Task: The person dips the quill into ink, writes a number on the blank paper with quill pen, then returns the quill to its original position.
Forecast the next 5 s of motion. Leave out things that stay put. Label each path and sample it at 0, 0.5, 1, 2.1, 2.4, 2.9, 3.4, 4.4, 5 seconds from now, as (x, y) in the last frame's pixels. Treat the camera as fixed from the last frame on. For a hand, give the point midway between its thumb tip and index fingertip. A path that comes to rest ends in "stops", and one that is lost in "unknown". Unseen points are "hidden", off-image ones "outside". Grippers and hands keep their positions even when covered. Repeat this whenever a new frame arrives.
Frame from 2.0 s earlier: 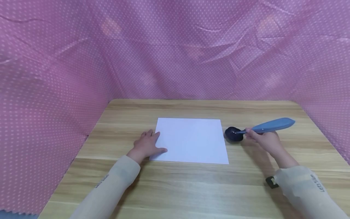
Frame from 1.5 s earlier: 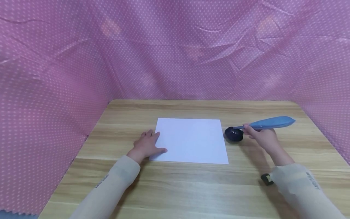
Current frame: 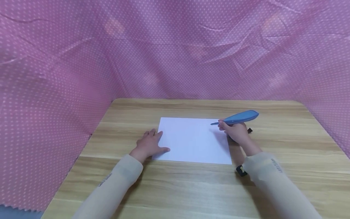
blue feather quill pen: (237, 119) (228, 119) (224, 120) (218, 123) (217, 124) (215, 125) (216, 126) (220, 129) (226, 129)
right hand: (217, 121) (210, 124) (208, 126) (202, 131) (200, 132) (198, 134) (198, 137) (204, 141) (211, 141)

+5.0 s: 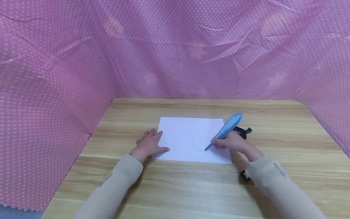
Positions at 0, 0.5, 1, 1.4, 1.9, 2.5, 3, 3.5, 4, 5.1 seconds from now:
blue feather quill pen: (226, 129) (228, 128) (229, 126) (229, 125) (228, 124) (225, 123) (222, 123) (218, 124) (215, 125) (218, 123)
right hand: (211, 141) (213, 139) (213, 137) (213, 135) (211, 133) (208, 132) (205, 132) (201, 133) (198, 135) (199, 131)

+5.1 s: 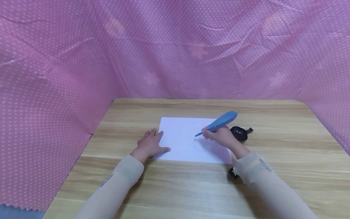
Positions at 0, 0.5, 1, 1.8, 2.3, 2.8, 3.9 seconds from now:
blue feather quill pen: (219, 123) (229, 119) (244, 118) (263, 122) (273, 125) hidden (259, 149)
right hand: (200, 131) (208, 120) (221, 116) (239, 119) (248, 122) unknown

